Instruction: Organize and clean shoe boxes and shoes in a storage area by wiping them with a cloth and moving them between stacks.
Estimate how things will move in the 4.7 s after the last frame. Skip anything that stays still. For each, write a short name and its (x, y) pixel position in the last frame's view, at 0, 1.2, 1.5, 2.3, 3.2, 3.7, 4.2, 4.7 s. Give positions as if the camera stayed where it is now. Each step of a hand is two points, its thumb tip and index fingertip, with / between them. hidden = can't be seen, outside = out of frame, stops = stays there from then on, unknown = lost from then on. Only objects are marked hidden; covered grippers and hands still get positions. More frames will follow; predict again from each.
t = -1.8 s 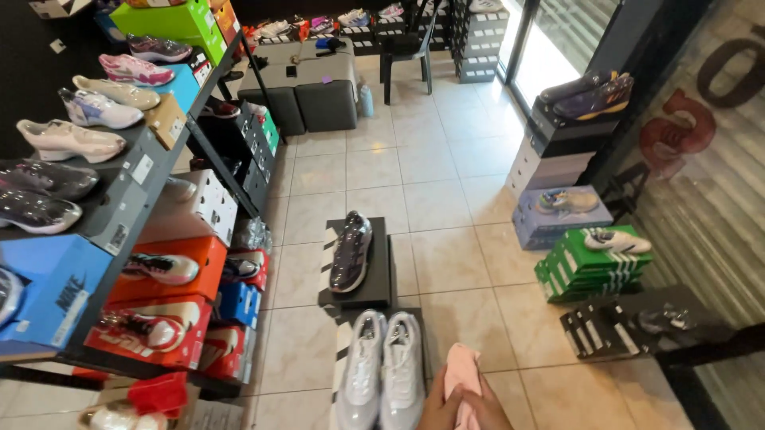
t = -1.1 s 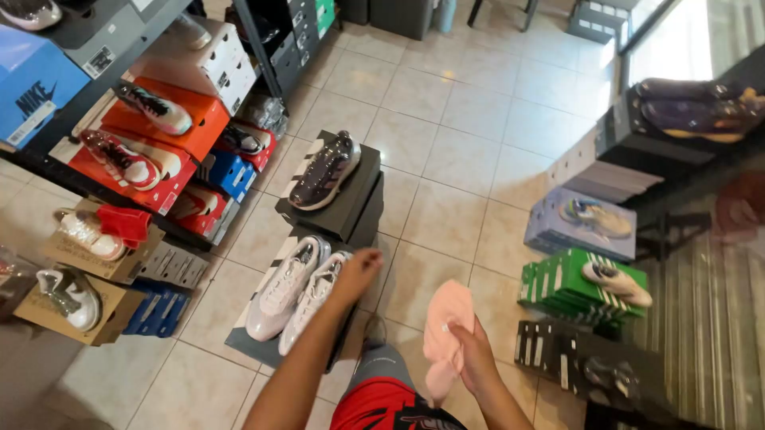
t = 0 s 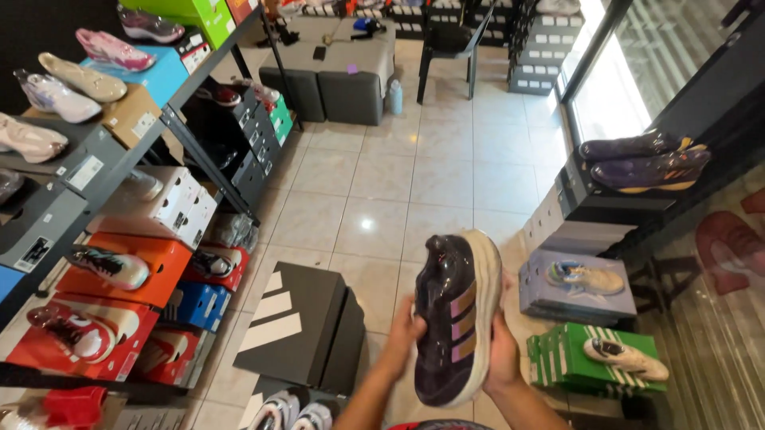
pink cloth: hidden (554, 244) (593, 256) (469, 290) (537, 301) (424, 411) outside outside
dark purple plastic-wrapped sneaker: (455, 317) (500, 292) (526, 287) (472, 254) (493, 314) outside outside outside
left hand: (413, 319)/(422, 294) (504, 336)/(473, 270) (483, 323)/(478, 265) (466, 323)/(449, 279) (480, 355)/(452, 303) outside outside outside
right hand: (490, 303)/(464, 288) (556, 279)/(555, 236) (574, 287)/(566, 244) (470, 325)/(459, 288) (531, 328)/(523, 290) (421, 417)/(409, 389) outside/(339, 425) outside/(345, 417)

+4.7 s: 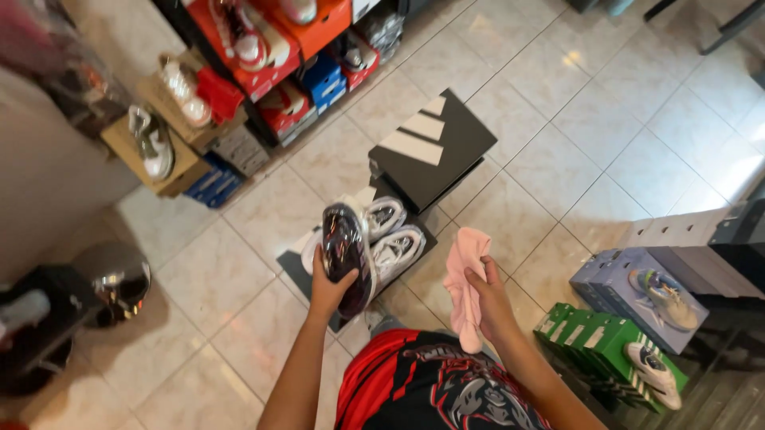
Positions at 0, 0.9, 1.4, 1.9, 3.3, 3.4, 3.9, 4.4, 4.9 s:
pink cloth: (466, 281) (605, 261) (575, 203) (514, 134) (441, 146) (413, 167) (406, 154) (450, 85) (415, 176)
black shoe box with white stripes: (433, 148) (433, 148) (433, 148) (433, 148) (442, 154) (442, 155) (441, 161) (419, 169) (424, 156)
left hand: (358, 267)/(319, 242) (468, 246)/(466, 236) (481, 259)/(480, 256) (444, 185)/(446, 194) (466, 143)/(446, 131) (435, 154)/(415, 145) (407, 132)/(399, 148) (459, 93)/(454, 93) (432, 170)/(413, 164)
right hand: (467, 269)/(475, 254) (622, 252)/(612, 234) (585, 205)/(579, 185) (520, 141)/(512, 122) (468, 116)/(470, 113) (466, 121)/(467, 121) (462, 133)/(462, 132) (453, 134)/(449, 131) (453, 128)/(450, 126)

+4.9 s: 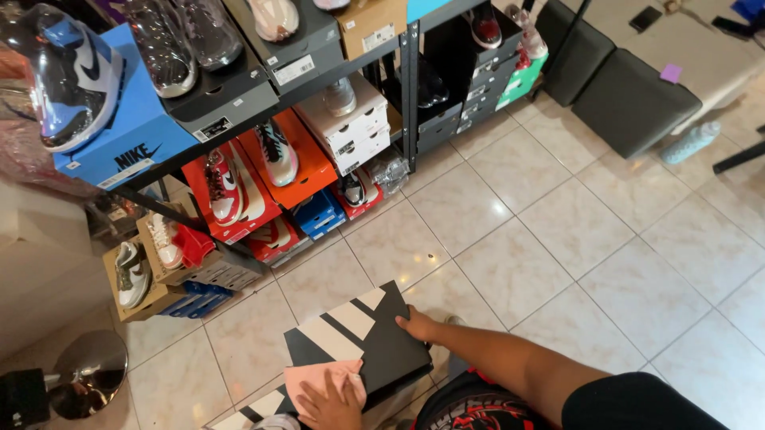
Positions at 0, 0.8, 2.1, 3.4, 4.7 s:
pink cloth: (323, 385) (394, 383) (372, 421) (447, 340) (508, 407)
black shoe box with white stripes: (359, 344) (340, 351) (344, 390) (353, 349) (470, 326)
left hand: (348, 376)/(325, 368) (388, 379)/(391, 378) outside (315, 367)/(280, 377) (447, 306)/(430, 292)
right hand: (397, 317)/(403, 307) (375, 321)/(354, 292) (389, 426)/(376, 421) (412, 330)/(418, 324) (510, 374)/(505, 390)

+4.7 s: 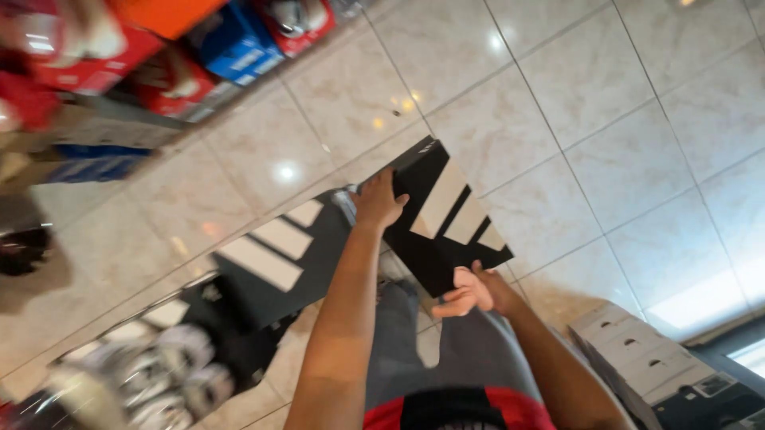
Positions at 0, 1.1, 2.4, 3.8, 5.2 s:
pink cloth: (466, 293) (475, 217) (277, 217) (331, 224) (337, 293)
black shoe box with white stripes: (438, 217) (429, 177) stops
black shoe box with white stripes: (285, 260) (285, 260) (285, 260) (285, 260) (315, 242)
left hand: (410, 195)/(391, 173) (448, 211)/(443, 196) (284, 278)/(259, 276) (279, 278)/(258, 274) (339, 294)/(335, 291)
right hand: (475, 262)/(466, 274) (482, 205)/(482, 207) (259, 220)/(285, 222) (329, 247)/(308, 231) (324, 249)/(295, 204)

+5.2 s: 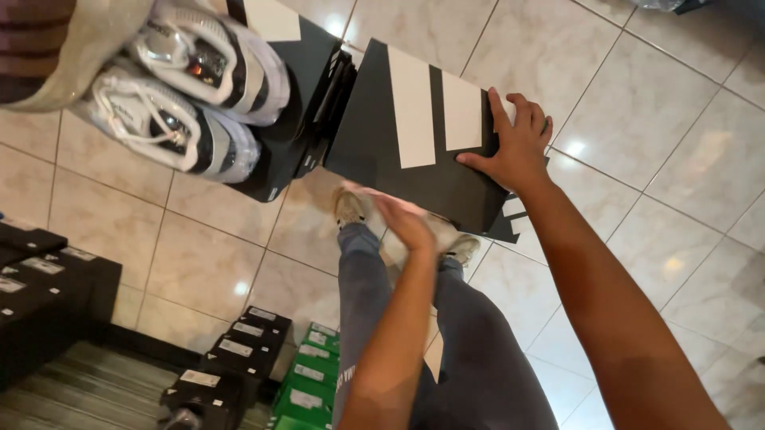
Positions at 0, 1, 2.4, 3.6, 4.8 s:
pink cloth: (382, 197) (395, 10) (501, 219) (495, 230) (556, 380)
black shoe box with white stripes: (424, 137) (439, 135) (425, 184) (427, 181) (477, 285)
left hand: (387, 201)/(377, 192) (391, 19)/(394, 33) (372, 293)/(334, 290) (342, 285)/(294, 263) (410, 297)/(383, 289)
right hand: (455, 160)/(487, 91) (473, 161)/(508, 93) (526, 226)/(527, 182) (516, 233)/(509, 227) (552, 357)/(539, 309)

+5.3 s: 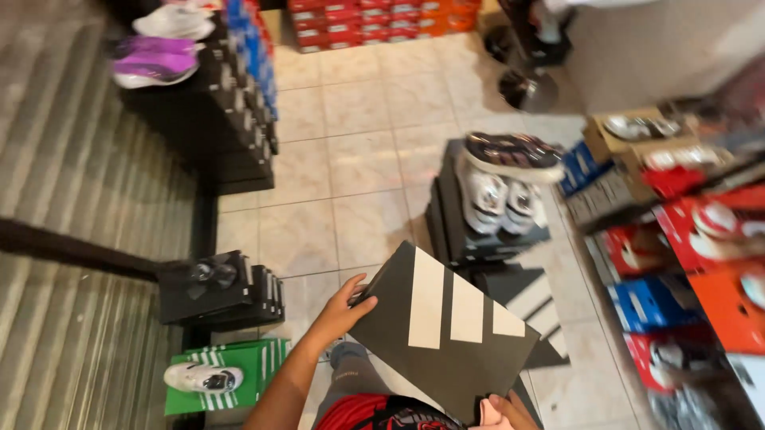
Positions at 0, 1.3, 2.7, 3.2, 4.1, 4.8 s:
pink cloth: (491, 416) (318, 215) (258, 169) (227, 171) (395, 330) (498, 319)
black shoe box with white stripes: (445, 328) (252, 196) (236, 194) (236, 194) hidden hidden
left hand: (372, 302)/(365, 276) (232, 206)/(236, 221) (279, 213)/(277, 215) (217, 182)/(214, 202) (429, 324)/(421, 333) (471, 287)/(475, 280)
right hand: (494, 399)/(487, 384) (306, 208)/(307, 209) (250, 172)/(252, 178) (213, 165)/(207, 193) (399, 331)/(399, 347) (495, 313)/(505, 318)

